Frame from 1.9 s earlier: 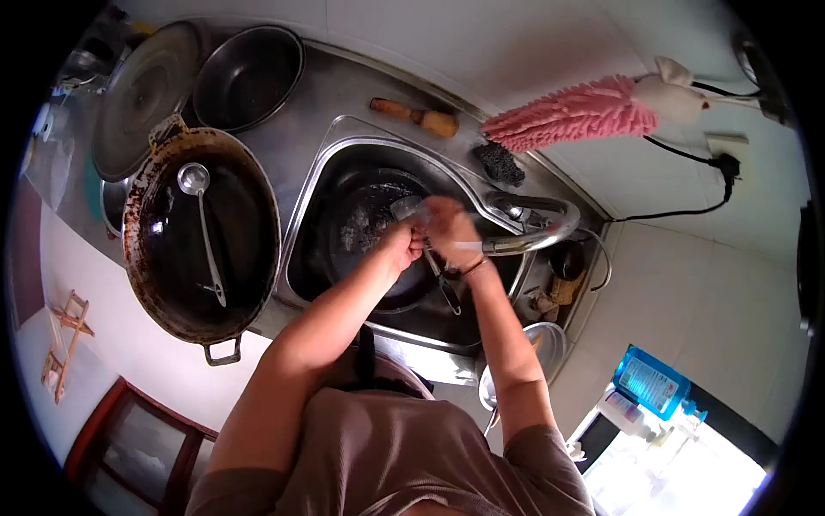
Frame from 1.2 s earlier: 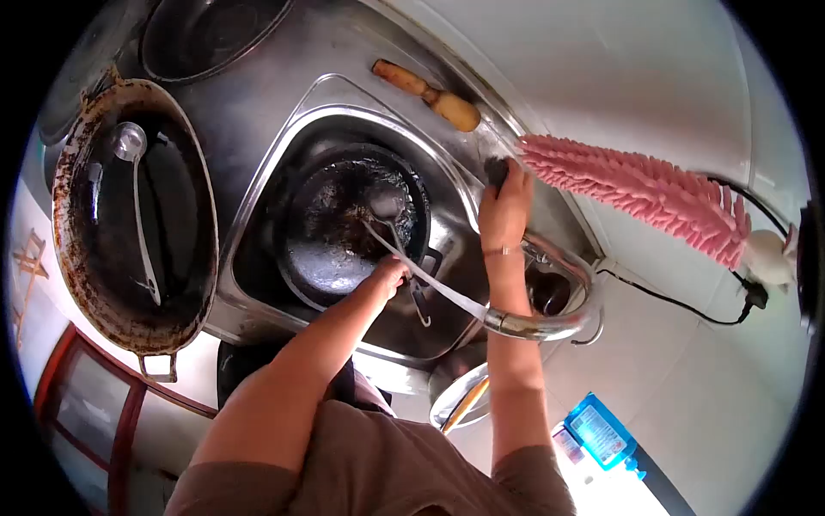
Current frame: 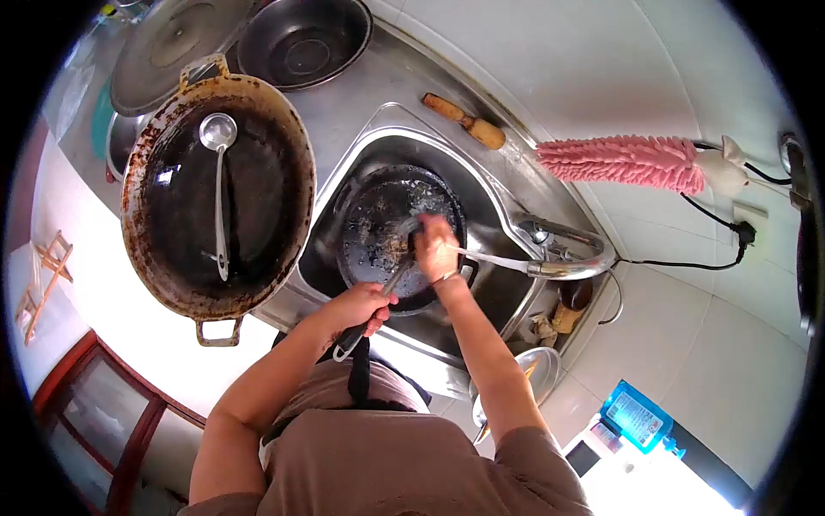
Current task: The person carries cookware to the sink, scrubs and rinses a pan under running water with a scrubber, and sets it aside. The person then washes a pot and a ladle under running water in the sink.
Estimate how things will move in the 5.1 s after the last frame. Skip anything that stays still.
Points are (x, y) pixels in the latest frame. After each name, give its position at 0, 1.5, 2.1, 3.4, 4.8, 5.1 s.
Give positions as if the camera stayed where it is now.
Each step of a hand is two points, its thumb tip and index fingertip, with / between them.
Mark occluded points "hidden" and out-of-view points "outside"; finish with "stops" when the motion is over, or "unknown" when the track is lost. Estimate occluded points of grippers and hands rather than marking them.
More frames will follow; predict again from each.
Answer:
metal spatula with black handle: (391, 284) (384, 271) (394, 282) (399, 272) (378, 192) (364, 149)
steel wool scrubber: (420, 237) (403, 240) (433, 230) (442, 242) (457, 272) (435, 262)
left hand: (389, 302)/(395, 304) (371, 301)/(376, 281) (384, 300)/(394, 297) (372, 301)/(384, 281) (371, 251)/(367, 219) (380, 184)/(366, 160)
right hand: (424, 233)/(424, 219) (404, 265)/(404, 249) (442, 242)/(446, 228) (451, 248)/(450, 234) (457, 279)/(460, 266) (434, 273)/(433, 257)

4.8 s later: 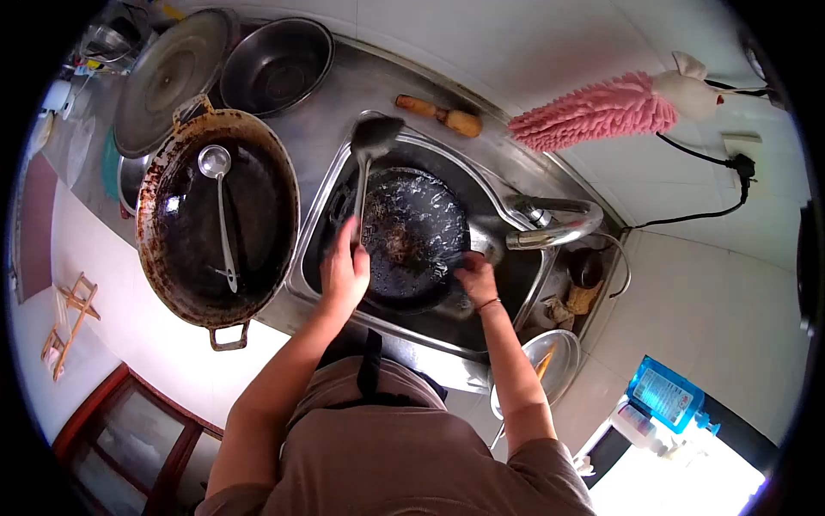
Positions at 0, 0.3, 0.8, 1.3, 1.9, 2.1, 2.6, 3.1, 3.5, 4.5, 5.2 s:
black two-handled pan: (407, 237) (407, 237) (407, 237) (407, 237) (398, 230) (398, 230) (394, 229) stops
metal spatula with black handle: (361, 193) (346, 156) (384, 117) (399, 106) stops
steel wool scrubber: (459, 263) (435, 256) (435, 257) (413, 187) (385, 282) (351, 222) (422, 253) (407, 197) (420, 275) (403, 265) (424, 263)
left hand: (360, 248)/(351, 219) (362, 186)/(346, 166) (418, 134)/(413, 133) (394, 185)/(386, 172) (345, 235)/(333, 214) (344, 234)/(332, 212) (342, 233)/(332, 212) (343, 231)/(332, 212) (342, 231)/(332, 213) (339, 222)/(328, 212) (340, 222)/(326, 210)
right hand: (458, 270)/(461, 257) (435, 267)/(433, 251) (434, 265)/(433, 250) (418, 202)/(411, 192) (392, 287)/(383, 274) (359, 236)/(354, 223) (424, 264)/(417, 252) (412, 203)/(403, 195) (424, 288)/(418, 276) (409, 274)/(406, 261) (430, 272)/(420, 260)

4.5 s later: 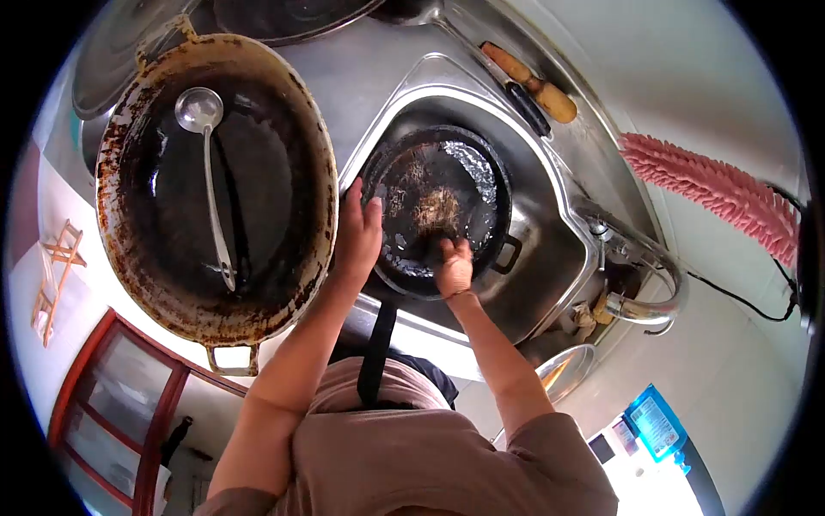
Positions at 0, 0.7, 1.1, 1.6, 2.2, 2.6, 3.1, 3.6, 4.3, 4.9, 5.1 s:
black two-handled pan: (434, 210) (436, 220) (436, 226) (435, 222) (443, 224) (457, 222) (455, 221) (468, 231) (469, 251) (452, 226) (460, 231)
steel wool scrubber: (437, 245) (460, 244) (411, 181) (426, 260) (487, 223) (392, 201) (516, 226) (490, 228) (458, 230) hidden hidden
left hand: (376, 200)/(359, 181) (376, 200)/(357, 178) (373, 200)/(357, 181) (372, 201)/(357, 180) (373, 200)/(359, 180) (374, 198)/(360, 179) (382, 202)/(361, 179) (402, 194)/(392, 172) (597, 232)/(572, 186) (375, 185)/(370, 171) (367, 184)/(366, 169)
right hand: (443, 256)/(441, 242) (465, 255)/(456, 240) (413, 201)/(403, 190) (427, 270)/(421, 257) (480, 230)/(478, 219) (393, 235)/(385, 222) (516, 235)/(524, 228) (517, 240)/(524, 241) (455, 246)/(454, 253) (518, 239)/(518, 238) (542, 241)/(548, 240)

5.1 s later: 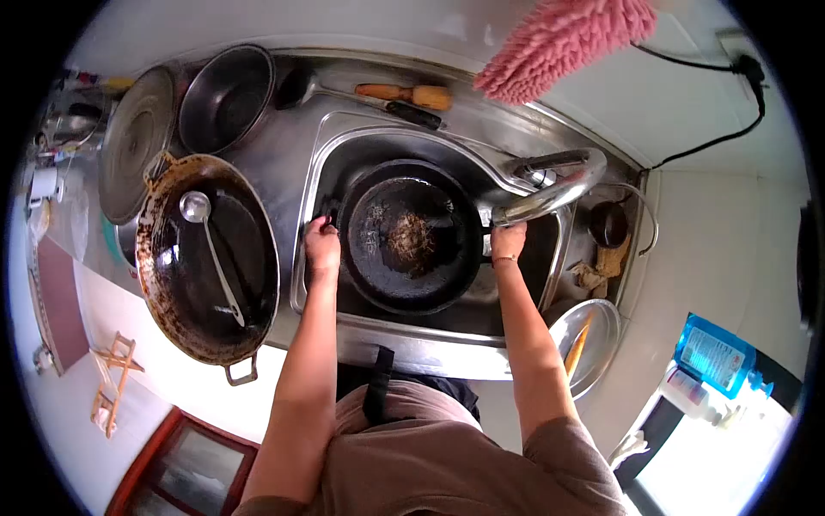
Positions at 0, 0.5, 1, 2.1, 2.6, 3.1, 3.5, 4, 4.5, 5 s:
black two-handled pan: (411, 237) (409, 239) (405, 237) (394, 233) (393, 232) (393, 233) (399, 234) (396, 232) (400, 233) (405, 232)
steel wool scrubber: hidden hidden (486, 216) (428, 264) (364, 233) (448, 269) (349, 194) (421, 278) (456, 215) (388, 189)
right hand: (501, 220)/(510, 217) (532, 193)/(542, 189) (484, 220)/(491, 208) (421, 279)/(422, 262) (374, 254)/(370, 245) (439, 277)/(441, 266) (362, 205)/(361, 200) (414, 285)/(414, 280) (446, 228)/(449, 221) (387, 204)/(385, 198)

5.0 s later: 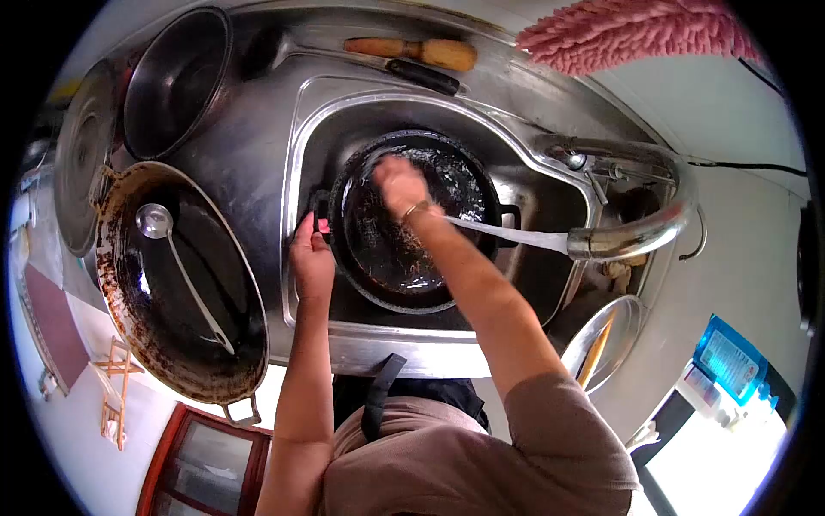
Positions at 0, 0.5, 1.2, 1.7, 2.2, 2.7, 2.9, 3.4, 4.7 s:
black two-handled pan: (414, 222) (412, 221) (411, 222) (420, 221) (428, 225) (461, 286) (474, 314) (408, 286) (465, 427)
steel wool scrubber: (387, 166) (402, 213) (478, 199) (390, 165) (552, 219) (616, 240) (524, 281) hidden (592, 162)
chrome faucet handle: (589, 175) (589, 175) (589, 175) (589, 175) (600, 181) (611, 186) stops
left hand: (313, 235)/(312, 212) (316, 233)/(313, 212) (316, 235)/(316, 213) (318, 233)/(317, 212) (330, 213)/(331, 213) (453, 272)/(452, 279) (460, 300)/(462, 297) (454, 492)/(462, 466) (569, 452)/(552, 442)
right hand: (387, 184)/(383, 177) (407, 231)/(405, 224) (464, 218)/(464, 207) (382, 183)/(379, 179) (529, 216)/(545, 203) (575, 211)/(602, 194) (502, 246)/(515, 230) (468, 250)/(471, 234) (454, 291)/(447, 280)

